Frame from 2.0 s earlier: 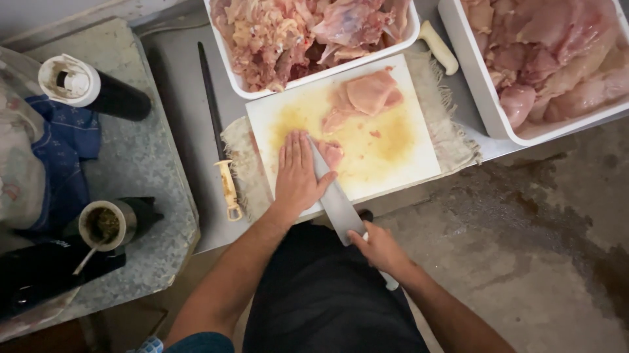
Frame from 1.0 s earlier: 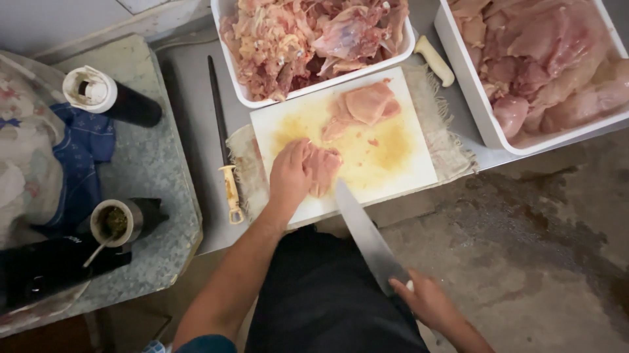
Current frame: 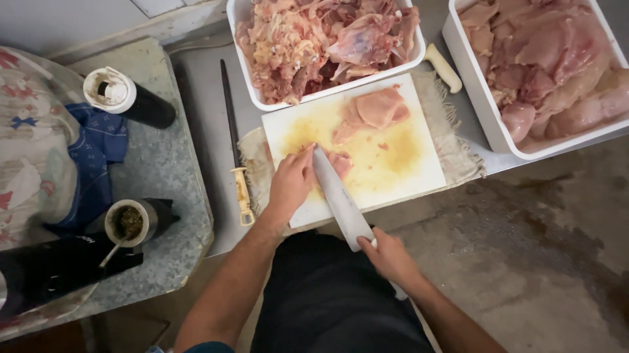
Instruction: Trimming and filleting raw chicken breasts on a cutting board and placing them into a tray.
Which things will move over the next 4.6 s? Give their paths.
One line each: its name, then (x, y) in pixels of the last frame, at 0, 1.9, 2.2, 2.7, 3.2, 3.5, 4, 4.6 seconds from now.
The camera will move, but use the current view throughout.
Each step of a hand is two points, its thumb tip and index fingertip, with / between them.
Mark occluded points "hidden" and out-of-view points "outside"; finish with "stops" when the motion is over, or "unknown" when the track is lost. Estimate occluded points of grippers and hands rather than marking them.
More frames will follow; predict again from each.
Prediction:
large white-handled chef's knife: (351, 220) (500, 256) (518, 265) (503, 271) (499, 274) (497, 277) (514, 275) (616, 298)
stack of thin chicken fillets: (374, 111) (404, 118) (411, 123) outside outside outside outside hidden
raw chicken breast: (588, 108) (588, 108) (588, 108) (588, 108) (588, 108) (588, 108) (602, 107) (589, 112)
left hand: (310, 166)/(314, 145) (422, 117)/(422, 119) (432, 133)/(417, 119) outside (519, 6)/(506, 6) outside outside outside
right hand: (356, 242)/(373, 248) (498, 288)/(488, 300) (512, 298)/(506, 313) (490, 304)/(483, 310) unknown

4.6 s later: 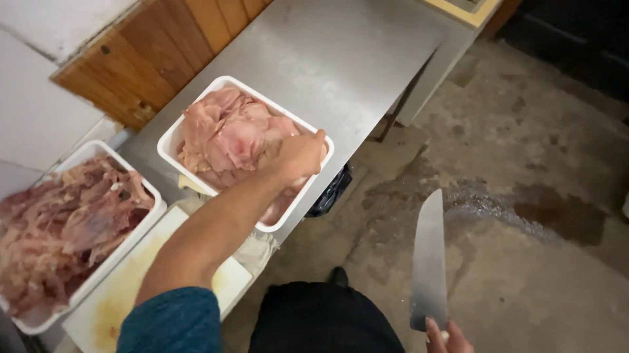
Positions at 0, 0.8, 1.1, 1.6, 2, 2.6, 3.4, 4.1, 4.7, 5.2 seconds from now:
large white-handled chef's knife: (429, 277) (350, 232) (307, 257) (261, 310) (232, 323) (138, 323) (145, 317) (241, 335) (282, 336) (247, 318)
raw chicken breast: (313, 157) (105, 266) (97, 305) (130, 311) (150, 301) (157, 295) (140, 307) (126, 318) outside outside
raw chicken breast half: hidden hidden hidden hidden hidden hidden hidden hidden (170, 282) (108, 303)
left hand: (309, 163)/(318, 144) (97, 294)/(70, 262) (104, 313)/(90, 296) (107, 337)/(90, 321) (145, 302)/(119, 294) (165, 290)/(132, 283) (158, 295)/(136, 290) (134, 298)/(131, 295) (136, 295)/(145, 279) (112, 330)/(115, 324)
right hand: (430, 334)/(429, 322) (371, 270)/(385, 265) (333, 293)/(351, 292) outside outside (171, 345)/(147, 314) (168, 335)/(149, 307) outside/(259, 338) outside/(302, 333) (289, 349)/(268, 311)

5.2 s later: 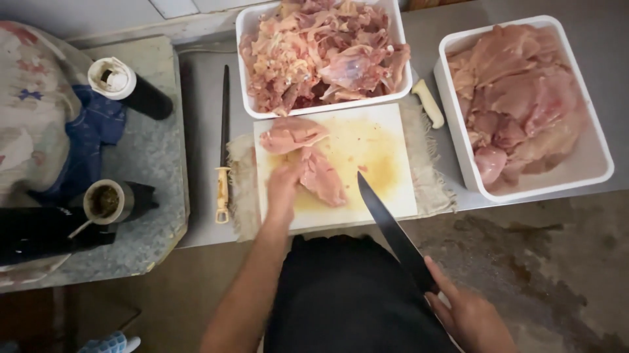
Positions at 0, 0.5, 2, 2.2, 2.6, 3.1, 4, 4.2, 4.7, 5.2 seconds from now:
large white-handled chef's knife: (403, 247) (435, 249) (449, 227) (419, 208) (389, 208) (399, 229) (378, 198) (376, 208) (387, 240) (382, 215)
raw chicken breast: (321, 177) (354, 170) (386, 150) (383, 153) (371, 152) (365, 156) (366, 151) (371, 146) (372, 152) (361, 156)
left hand: (299, 164)/(300, 161) (332, 166)/(336, 153) (372, 152)/(367, 140) (368, 164)/(364, 146) (358, 155)/(356, 144) (352, 154)/(353, 142) (397, 173)/(374, 138) (397, 172)/(372, 137) (377, 162)/(369, 136) (331, 155)/(332, 158)
right hand: (430, 303)/(430, 259) (458, 307)/(463, 267) (467, 279)/(472, 238) (434, 251)/(438, 215) (402, 248)/(405, 213) (408, 283)/(417, 242) (374, 222)/(389, 194) (378, 231)/(388, 202) (404, 276)/(407, 240) (392, 259)/(403, 226)

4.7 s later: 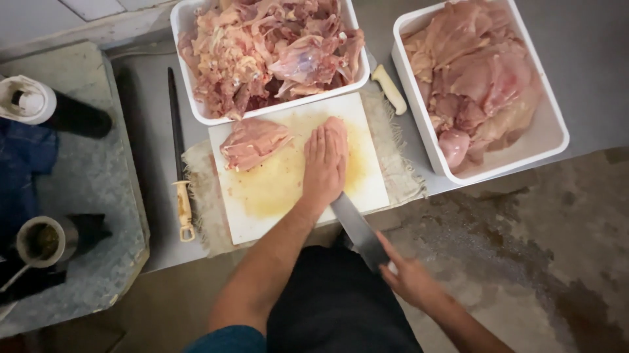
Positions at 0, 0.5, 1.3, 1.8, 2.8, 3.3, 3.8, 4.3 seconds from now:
large white-handled chef's knife: (361, 233) (352, 211) (322, 188) (353, 252) (405, 229) (414, 229) (380, 152) (371, 154)
raw chicken breast: (334, 147) (324, 151) (325, 150) (321, 153) (332, 157) (330, 171) (349, 164) (344, 166)
raw chicken tenderloin piece: hidden hidden (292, 167) (271, 169) (274, 179) stops
left hand: (341, 155)/(330, 130) (294, 154)/(295, 156) (282, 161)/(288, 154) (279, 158)/(283, 152) (330, 141)/(341, 131) (335, 161)/(340, 167) (352, 161)/(359, 149) (365, 194)/(360, 154)
right hand: (381, 267)/(381, 230) (366, 254)/(374, 219) (331, 228)/(337, 190) (369, 304)/(375, 263) (415, 283)/(429, 246) (414, 284)/(436, 254) (376, 191)/(391, 163) (366, 189)/(382, 162)

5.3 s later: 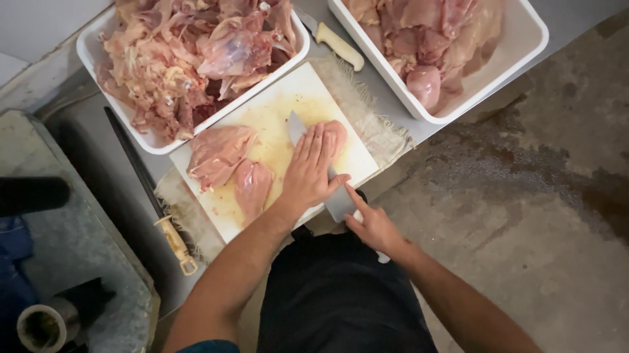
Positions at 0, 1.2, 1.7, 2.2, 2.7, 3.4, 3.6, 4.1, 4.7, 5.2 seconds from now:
large white-handled chef's knife: (334, 194) (393, 239) (393, 232) (372, 165) (351, 115) (345, 161) (345, 184) (363, 219) (339, 193) (319, 171)
raw chicken breast: (327, 145) (318, 154) (316, 154) (316, 154) (320, 152) (322, 147) (325, 144) (324, 145) stops
thin chicken fillet: hidden (283, 165) (294, 102) (281, 112) stops
left hand: (353, 177)/(328, 134) (281, 150)/(290, 159) (295, 116)/(305, 101) (263, 134)/(260, 130) (350, 162)/(336, 127) (362, 165)/(337, 124) (361, 164)/(336, 124) (339, 148)/(331, 123) (276, 147)/(275, 141) (273, 149)/(271, 149)
right hand: (346, 219)/(346, 183) (423, 274)/(416, 236) (424, 274)/(421, 233) (385, 205)/(390, 169) (355, 149)/(362, 119) (352, 194)/(356, 160) (354, 207)/(355, 171) (395, 250)/(385, 216) (363, 232)/(360, 195) (339, 210)/(336, 174)

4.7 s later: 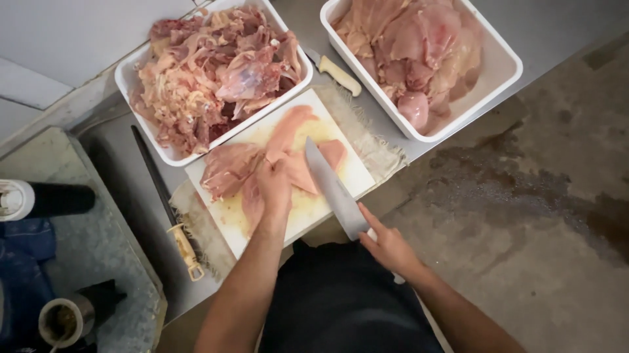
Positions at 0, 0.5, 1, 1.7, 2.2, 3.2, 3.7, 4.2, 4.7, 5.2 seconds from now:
large white-handled chef's knife: (341, 203) (322, 182) (376, 239) (358, 141) (355, 155) (368, 230) (350, 198) (332, 184) (371, 248) (406, 226)
thin chicken fillet: (297, 171) (294, 171) (269, 144) (288, 129) (288, 129) (288, 129) (288, 129) (288, 129) (288, 129) hidden
thin chicken fillet: hidden hidden hidden hidden hidden hidden (305, 167) (305, 166) (266, 162) (291, 129)
left hand: (284, 160)/(284, 156) (281, 162)/(280, 163) (270, 141)/(281, 133) (362, 172)/(339, 141) (366, 174)/(340, 139) (343, 160)/(337, 139) (293, 161)/(294, 169) (292, 160)/(294, 168) (267, 158)/(267, 153) (330, 173)/(335, 171)
right hand: (363, 239)/(361, 205) (340, 219)/(338, 185) (399, 282)/(400, 245) (362, 174)/(370, 145) (360, 188)/(366, 159) (396, 261)/(390, 229) (370, 236)/(371, 203) (352, 220)/(350, 187) (395, 287)/(394, 250) (424, 277)/(431, 241)

